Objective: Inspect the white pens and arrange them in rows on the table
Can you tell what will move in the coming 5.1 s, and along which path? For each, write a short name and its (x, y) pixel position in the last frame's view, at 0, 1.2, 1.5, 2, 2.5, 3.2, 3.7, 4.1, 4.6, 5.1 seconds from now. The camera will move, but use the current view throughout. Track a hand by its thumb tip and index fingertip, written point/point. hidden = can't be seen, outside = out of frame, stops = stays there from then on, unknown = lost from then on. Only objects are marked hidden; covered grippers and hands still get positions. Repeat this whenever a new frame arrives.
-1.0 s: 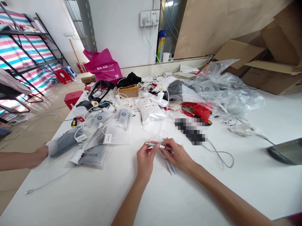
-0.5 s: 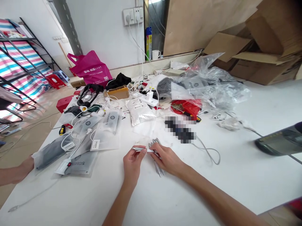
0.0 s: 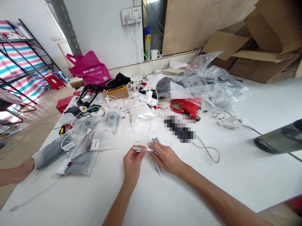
white pen with gray grip: (147, 149) (146, 152) (146, 150) (147, 152) (146, 153) (140, 165) (140, 167) (140, 167) (146, 161) (155, 161)
left hand: (145, 149)/(144, 149) (145, 151)/(146, 149) (138, 147)/(140, 139) (136, 146)/(137, 147) (133, 145)/(136, 146) (131, 147)/(135, 151) (133, 148)/(137, 152) (135, 147)/(140, 152) (141, 148)/(146, 147) (175, 189)/(164, 151)
right hand: (151, 152)/(150, 153) (148, 155)/(148, 157) (149, 153)/(148, 154) (148, 153)/(150, 158) (146, 157)/(146, 156) (144, 189)/(136, 172) (143, 194)/(135, 175) (143, 192)/(137, 180) (146, 179)/(142, 173) (168, 154)/(161, 146)

